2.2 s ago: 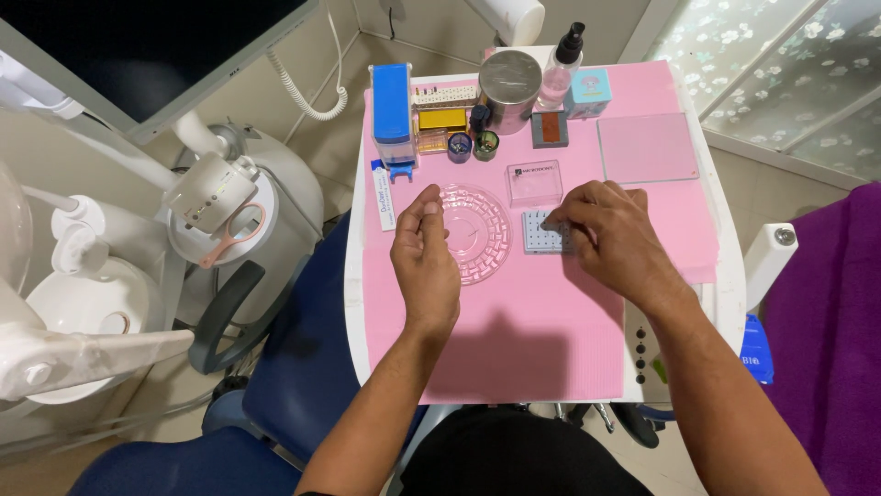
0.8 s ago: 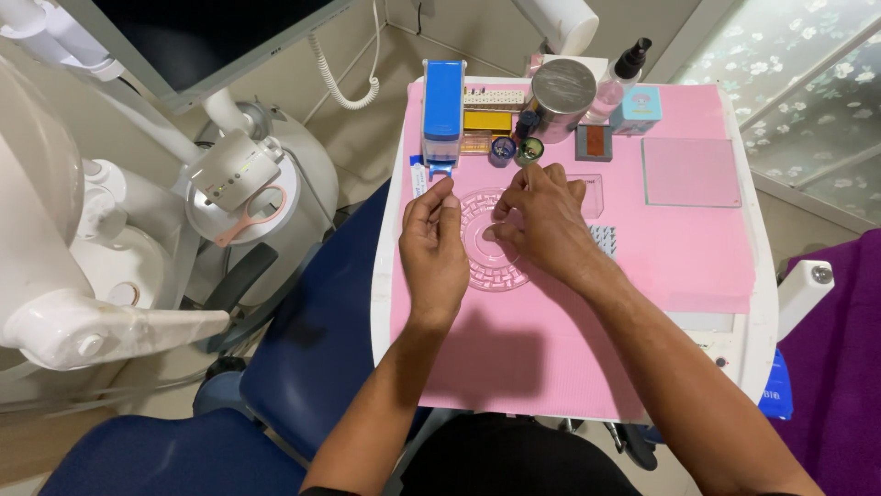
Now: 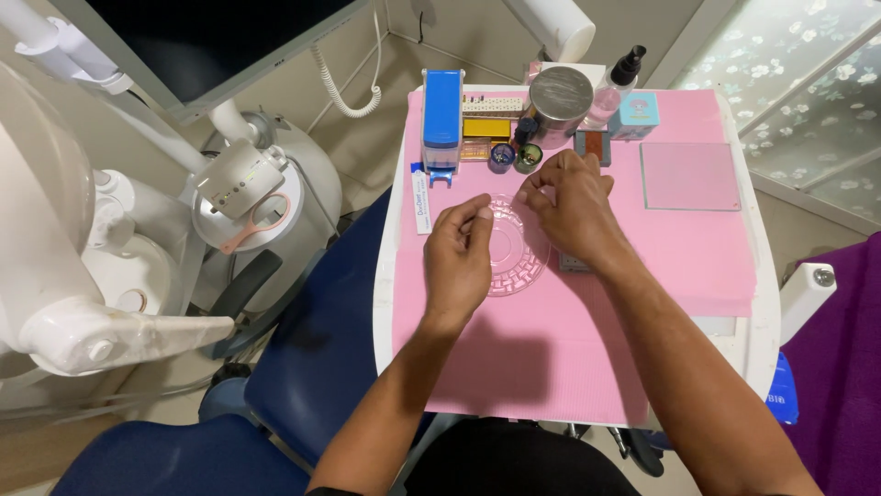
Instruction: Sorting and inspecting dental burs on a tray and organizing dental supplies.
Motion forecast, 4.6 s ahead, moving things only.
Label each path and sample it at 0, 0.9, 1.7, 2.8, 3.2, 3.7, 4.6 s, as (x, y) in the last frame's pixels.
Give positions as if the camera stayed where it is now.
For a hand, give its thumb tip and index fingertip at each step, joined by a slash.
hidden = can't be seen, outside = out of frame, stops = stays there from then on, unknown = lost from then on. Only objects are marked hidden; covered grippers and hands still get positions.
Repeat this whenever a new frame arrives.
clear plastic bur box lid: (593, 197) (593, 197) (593, 197) (593, 197) (593, 197) (593, 197) (611, 187)
tiny metal dental bur: (522, 194) (629, 199) (609, 236) (591, 244) hidden hidden hidden
left hand: (488, 211)/(490, 200) (583, 231)/(591, 237) (600, 239)/(606, 249) (553, 225)/(557, 232) (558, 247)/(548, 223) (560, 203)/(548, 191) (567, 220)/(569, 167)
right hand: (527, 195)/(527, 197) (638, 191)/(632, 202) (622, 235)/(617, 231) (598, 255)/(597, 250) (636, 257)/(646, 233) (637, 202)/(635, 182) (628, 217)/(635, 163)

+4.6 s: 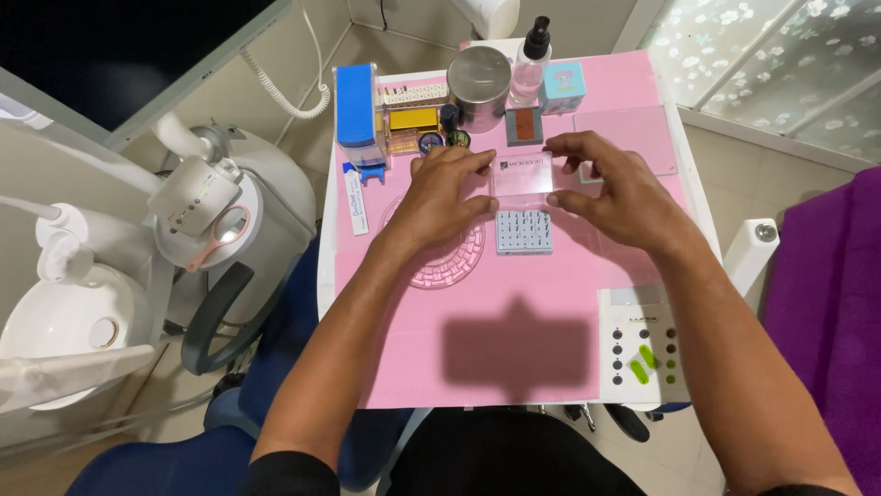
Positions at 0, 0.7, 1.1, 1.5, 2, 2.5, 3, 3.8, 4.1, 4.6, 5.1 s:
grey perforated bur holder block: (523, 231) (523, 231) (523, 231) (528, 230) (550, 237) (580, 234) (653, 131) (642, 76) (626, 70) (619, 74) (615, 77)
clear plastic bur box lid: (522, 175) (532, 224) (531, 226) (528, 226) (549, 235) (578, 233) (649, 131) (638, 76) (623, 68) (617, 72) (615, 74)
left hand: (494, 210)/(492, 156) (500, 260)/(503, 207) (497, 261)/(500, 210) (500, 272)/(499, 207) (518, 274)/(520, 216) (545, 275)/(546, 215) (623, 169)/(609, 111) (609, 161)/(592, 125) (607, 162)/(589, 126) (605, 163)/(587, 126) (412, 214)/(399, 187)
right hand: (552, 201)/(553, 145) (559, 248)/(565, 189) (557, 252)/(562, 194) (550, 263)/(549, 196) (564, 270)/(581, 204) (590, 275)/(604, 203) (662, 164)/(667, 97) (651, 103)/(655, 46) (636, 94)/(642, 38) (632, 97)/(634, 37) (547, 165)/(541, 152)

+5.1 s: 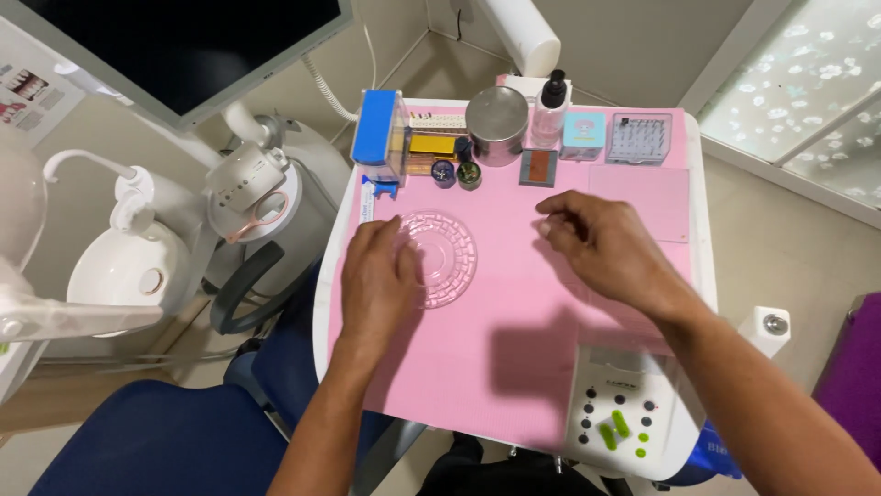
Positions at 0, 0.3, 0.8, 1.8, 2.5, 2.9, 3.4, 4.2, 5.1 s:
round clear glass dish: (432, 258) (429, 260) (452, 262) (489, 266) (495, 266) (498, 267) (502, 264) (556, 375) outside
left hand: (408, 249)/(402, 221) (374, 258)/(363, 243) (373, 237)/(358, 219) (434, 274)/(432, 253) (441, 277)/(433, 249) (448, 274)/(445, 245) (453, 267)/(449, 243) (510, 382)/(512, 345) outside
right hand: (543, 226)/(543, 210) (466, 256)/(480, 240) (483, 258)/(491, 242) (535, 261)/(535, 245) (540, 260)/(542, 252) (544, 264)/(546, 255) (551, 272)/(555, 252) (618, 434)/(638, 374) outside

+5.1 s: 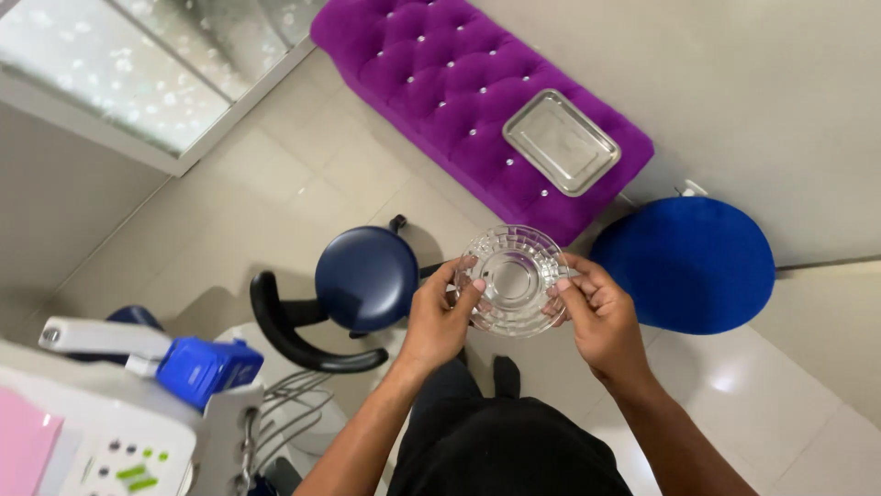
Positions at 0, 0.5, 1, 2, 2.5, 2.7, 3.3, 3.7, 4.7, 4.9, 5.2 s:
round clear glass dish: (513, 280) (608, 203) (613, 199) (569, 209) (569, 209) (569, 209) hidden hidden hidden hidden hidden
navy wheeled stool with black backrest: (366, 278) (366, 278) (366, 278) (366, 278) (366, 278) (366, 278) (399, 430) (437, 464) outside outside outside
left hand: (478, 280)/(476, 260) (583, 179)/(585, 167) (594, 177)/(599, 164) (513, 218)/(507, 211) (411, 397)/(397, 397) outside outside outside outside outside outside
right hand: (562, 283)/(558, 259) (643, 214)/(642, 208) (642, 209)/(644, 206) (575, 213)/(577, 212) (500, 276)/(496, 276) (457, 360)/(455, 357) outside outside outside outside outside

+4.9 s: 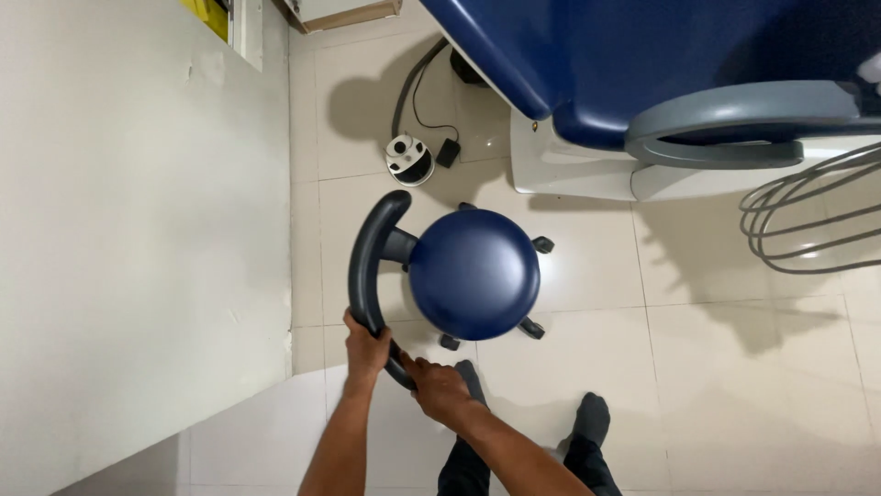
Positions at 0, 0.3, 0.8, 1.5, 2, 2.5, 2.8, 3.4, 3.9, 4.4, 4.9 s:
navy wheeled stool with black backrest: (474, 274) (391, 237) (366, 251) (351, 243) (351, 243) (351, 243) (351, 243) (351, 243) hidden hidden hidden
left hand: (386, 329)/(352, 306) (285, 276)/(240, 249) (276, 294)/(248, 268) (429, 142)/(431, 121) outside outside outside outside outside outside outside
right hand: (415, 394)/(405, 353) (373, 316)/(364, 295) (401, 325)/(395, 304) (508, 200)/(505, 189) outside outside outside outside outside outside outside

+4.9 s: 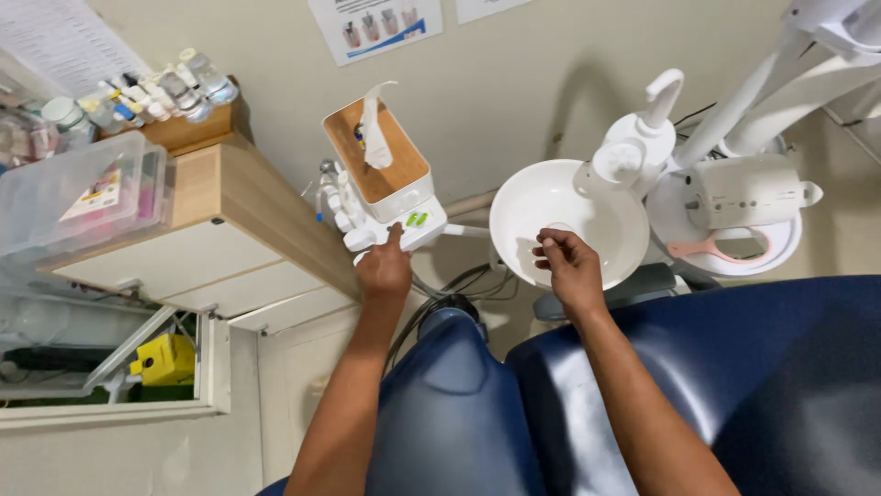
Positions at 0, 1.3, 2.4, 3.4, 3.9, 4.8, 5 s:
left hand: (409, 254)/(398, 224) (515, 255)/(501, 238) (516, 255)/(500, 238) (516, 258)/(500, 240) (517, 255)/(500, 238) (521, 259)/(504, 243) (521, 262)/(505, 241)
right hand: (547, 241)/(539, 235) (615, 231)/(596, 224) (571, 297)/(578, 295) (573, 297)/(581, 294) (576, 294)/(583, 290) (572, 294)/(582, 290) (550, 285)/(558, 253)

